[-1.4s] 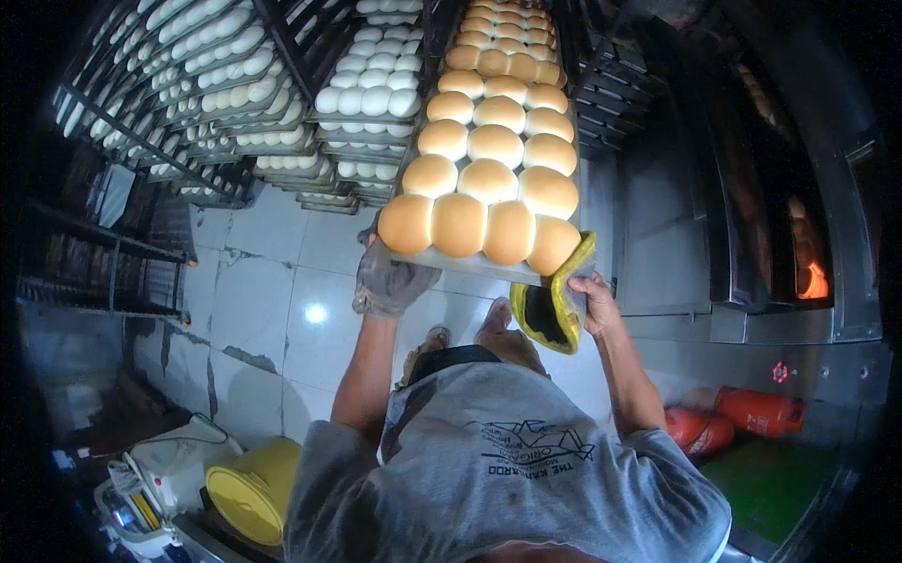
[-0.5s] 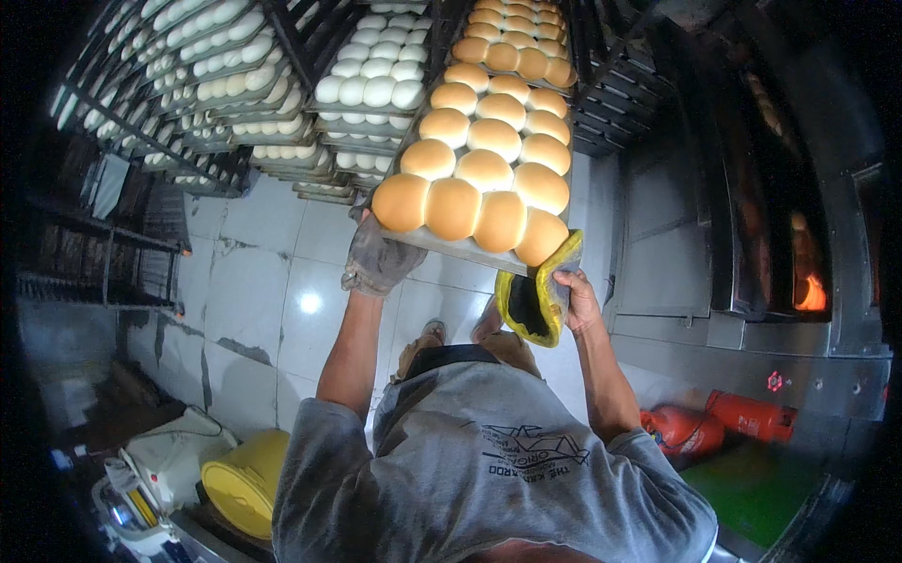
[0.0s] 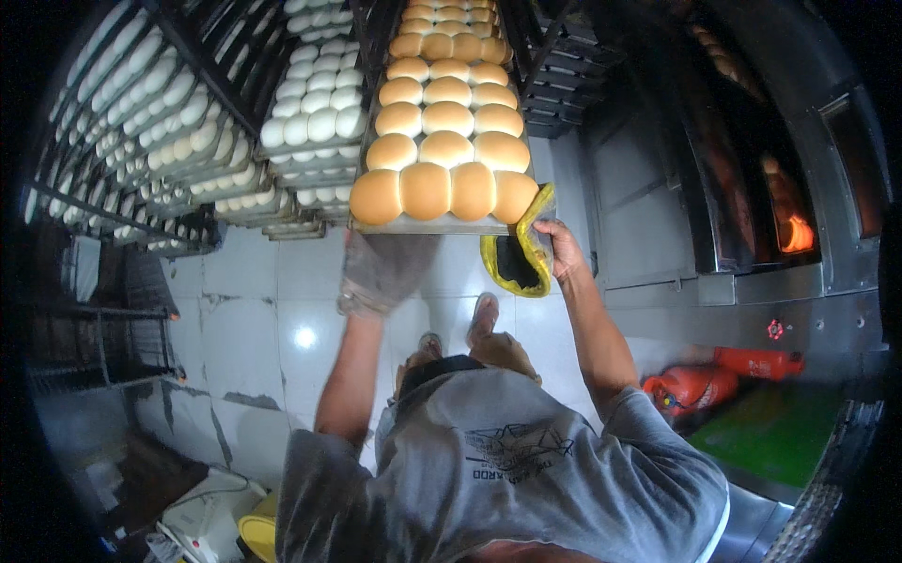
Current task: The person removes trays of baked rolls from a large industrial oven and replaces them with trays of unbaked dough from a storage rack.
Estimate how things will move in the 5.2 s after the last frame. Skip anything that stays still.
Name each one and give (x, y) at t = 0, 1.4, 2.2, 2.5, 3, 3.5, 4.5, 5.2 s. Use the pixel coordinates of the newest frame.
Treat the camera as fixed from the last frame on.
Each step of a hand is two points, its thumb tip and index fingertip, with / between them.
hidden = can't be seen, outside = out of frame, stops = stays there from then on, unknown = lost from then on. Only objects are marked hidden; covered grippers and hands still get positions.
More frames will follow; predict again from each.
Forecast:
tray of baked rolls: (445, 148) (368, 91) (368, 91) (368, 91) (368, 91) (368, 91) (368, 91) hidden
tray of baked rolls: hidden (714, 38) (712, 49) (711, 53) (679, 84) (696, 107) (578, 221) (459, 95)
round yellow-edged pot holder: (521, 246) (711, 190) (711, 206) (717, 195) (688, 190) (661, 240) (602, 333) (546, 220)
grey-brown oven cloth: (385, 270) (675, 45) (698, 61) (686, 61) (601, 119) (583, 153) (441, 369) (388, 249)
left hand: (350, 218)/(395, 193) (685, 52)/(679, 40) (704, 66)/(701, 64) (688, 70)/(691, 67) (621, 121)/(618, 113) (600, 149)/(607, 134) (453, 310)/(457, 290) (393, 201)/(396, 180)
right hand: (535, 224)/(522, 217) (700, 193)/(720, 191) (708, 206)/(726, 213) (717, 191)/(727, 198) (695, 190)/(689, 189) (687, 233)/(679, 230) (609, 328)/(598, 304) (555, 196)/(550, 188)

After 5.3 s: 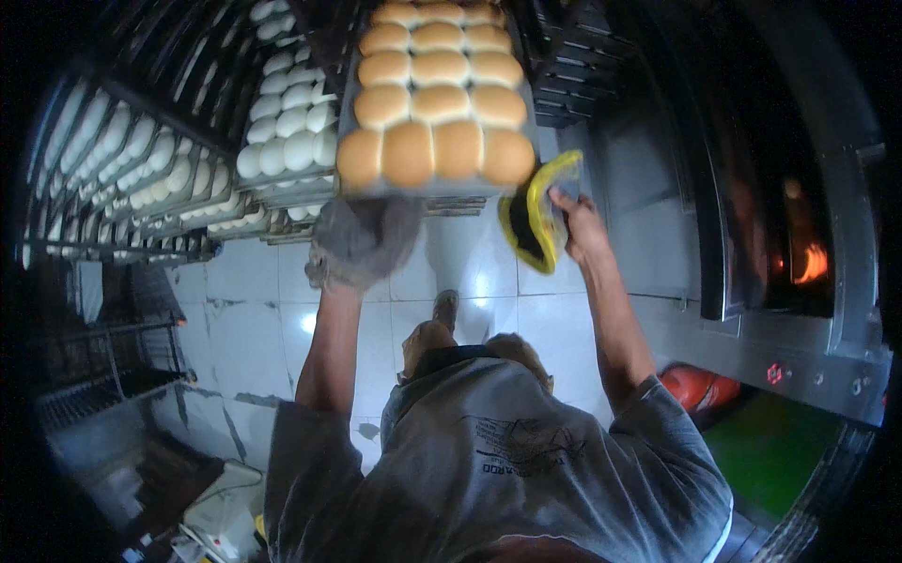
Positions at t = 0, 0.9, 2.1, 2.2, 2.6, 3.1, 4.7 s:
tray of baked rolls: (437, 106) (760, 72) (760, 72) (760, 72) (760, 72) (760, 72) hidden
tray of baked rolls: (803, 232) (803, 232) (779, 204) (779, 201) (738, 217) (652, 247) (451, 63)
round yellow-edged pot holder: (541, 208) (741, 276) (768, 258) (766, 258) (711, 322) (651, 397) (633, 267)
grey-brown oven cloth: (364, 239) (754, 165) (740, 139) (736, 139) (661, 197) (499, 326) (377, 182)
left hand: (403, 228)/(392, 192) (761, 190)/(768, 172) (761, 148)/(759, 146) (755, 138)/(756, 141) (686, 176)/(690, 179) (511, 285)/(519, 286) (369, 119)/(374, 106)
right hand: (556, 199)/(557, 191) (715, 275)/(743, 261) (778, 270)/(775, 263) (774, 270)/(772, 264) (725, 325)/(721, 311) (665, 395)/(663, 370) (645, 267)/(644, 253)

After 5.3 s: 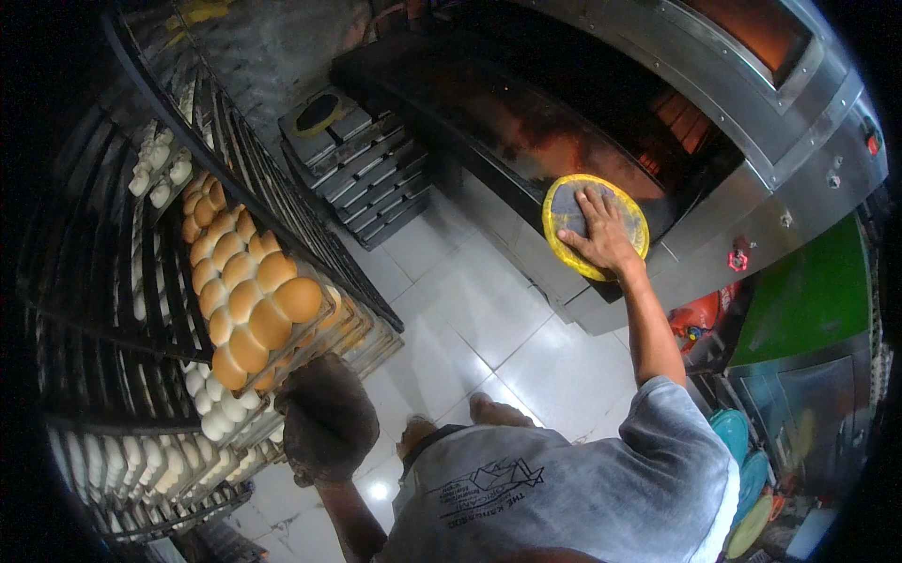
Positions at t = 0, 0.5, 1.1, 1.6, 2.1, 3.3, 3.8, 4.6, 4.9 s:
tray of white dough balls: hidden hidden (121, 300) (121, 300) (133, 268) (133, 334) (137, 399) (162, 445) (181, 473)
grey-brown oven cloth: (327, 415) (299, 392) (309, 507) (315, 546) (315, 561) (280, 557) (225, 532) (217, 523) (239, 544)
left hand: (306, 420)/(309, 411) (283, 395)/(290, 385) (293, 497)/(298, 492) (298, 542)/(302, 536) (303, 554)/(307, 551) (266, 554)/(264, 543) (207, 522)/(214, 506) (211, 500)/(198, 489) (217, 528)/(217, 515)
right hand: (561, 235)/(582, 193) (557, 219)/(576, 179) (274, 455)/(257, 446) (162, 337)/(164, 338) (155, 267)/(162, 267) (169, 331)/(173, 337) (184, 400)/(189, 405) (244, 405)/(245, 404) (267, 434)/(271, 426)

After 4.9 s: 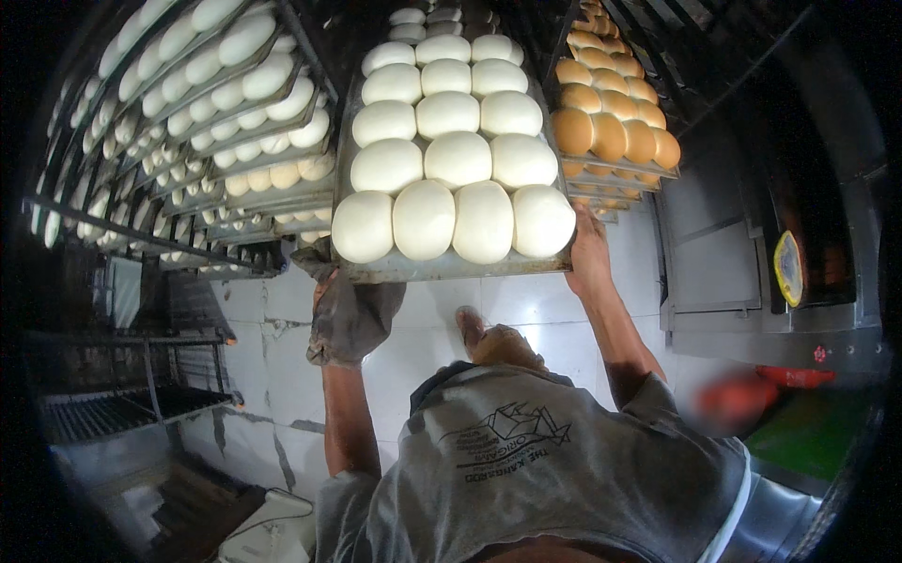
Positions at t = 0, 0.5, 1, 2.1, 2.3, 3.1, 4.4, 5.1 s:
tray of white dough balls: (451, 155) (508, 288) (745, 296) (821, 231) (820, 241) (830, 250) stops
tray of white dough balls: (440, 20) (440, 20) hidden hidden hidden hidden (456, 84) (455, 155)
grey-brown oven cloth: (352, 312) (375, 450) (568, 379) (796, 191) (800, 201) (822, 224) (379, 329) (380, 271)
left hand: (339, 270)/(354, 254) (389, 433)/(362, 415) (580, 340)/(580, 325) (807, 205)/(799, 193) (808, 212)/(800, 201) (829, 226)/(832, 221) (355, 307)/(376, 286) (421, 236)/(394, 204)
right hand: (584, 209)/(569, 207) (640, 350)/(616, 354) (766, 390)/(753, 384) (813, 293)/(802, 291) (812, 302)/(800, 305) (808, 308)/(803, 306) (538, 145)/(520, 142) (571, 214)/(542, 210)

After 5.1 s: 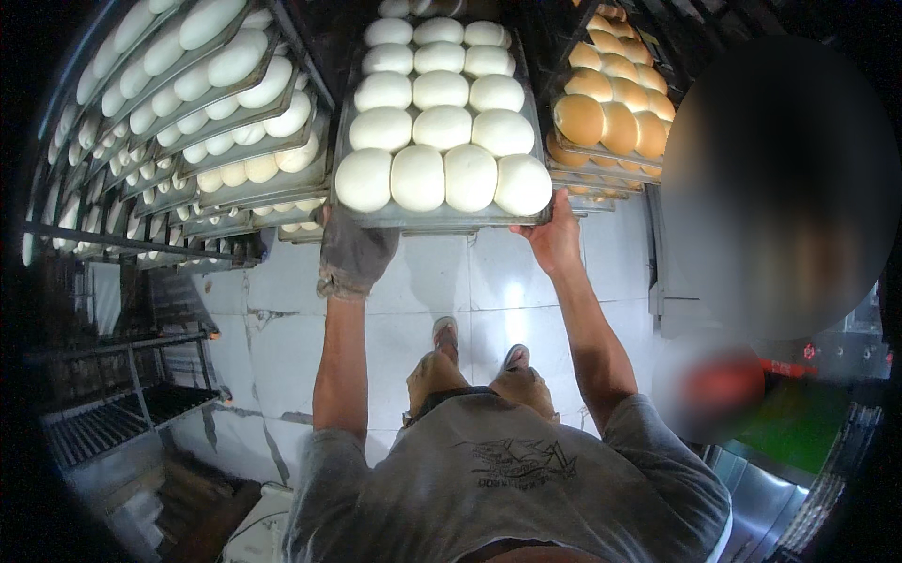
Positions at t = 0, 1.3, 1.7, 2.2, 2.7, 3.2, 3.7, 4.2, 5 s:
tray of white dough balls: (443, 124) (803, 285) (809, 173) (800, 129) (777, 102) stops
grey-brown oven cloth: (358, 251) (731, 346) (773, 160) (763, 104) (765, 101) (730, 81) (756, 144) (688, 255) (363, 261)
left hand: (402, 212)/(374, 177) (746, 322)/(755, 286) (792, 169)/(792, 156) (775, 115)/(771, 104) (781, 112)/(778, 106) (731, 90)/(727, 90) (753, 150)/(751, 147) (714, 253)/(707, 235) (381, 256)/(376, 236)
right hand: (564, 190)/(533, 184) (784, 354)/(781, 337) (804, 240)/(802, 228) (795, 182)/(797, 182) (775, 142)/(781, 144) (782, 132)/(781, 133) (761, 111)/(769, 118) (713, 227)/(702, 218) (517, 184)/(517, 183)

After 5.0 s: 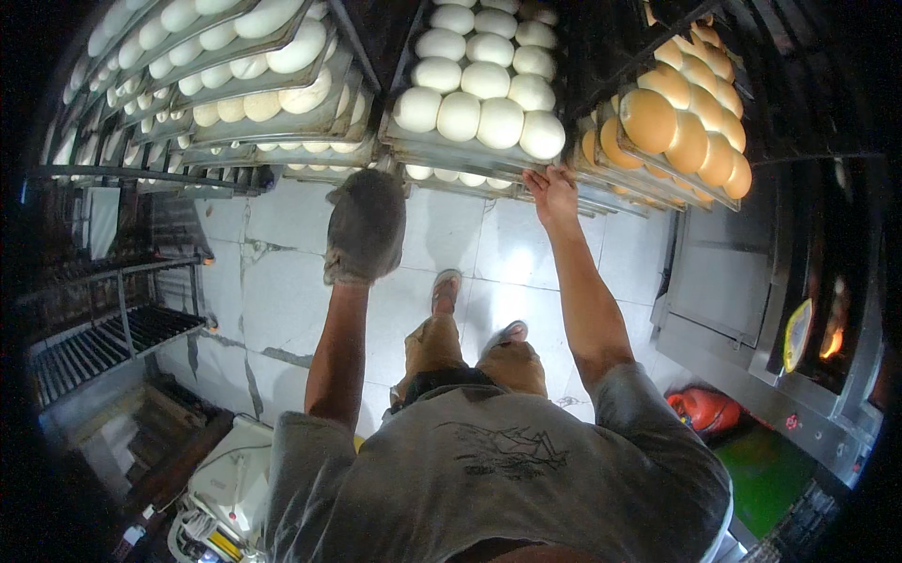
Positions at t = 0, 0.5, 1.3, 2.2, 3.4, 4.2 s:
tray of white dough balls: (482, 82) (465, 189) (719, 444) (863, 261) (859, 224) (855, 238)
grey-brown oven cloth: (366, 225) (356, 277) (544, 479) (825, 187) (820, 189) (831, 219)
left hand: (387, 223)/(385, 200) (392, 263)/(371, 233) (592, 459)/(600, 434) (829, 217)/(833, 195) (840, 179)/(836, 186) (841, 230)/(843, 214)
right hand: (551, 168)/(551, 167) (534, 297)/(532, 266) (662, 487)/(668, 454) (821, 299)/(821, 288) (820, 249)/(818, 244) (823, 315)/(816, 314)

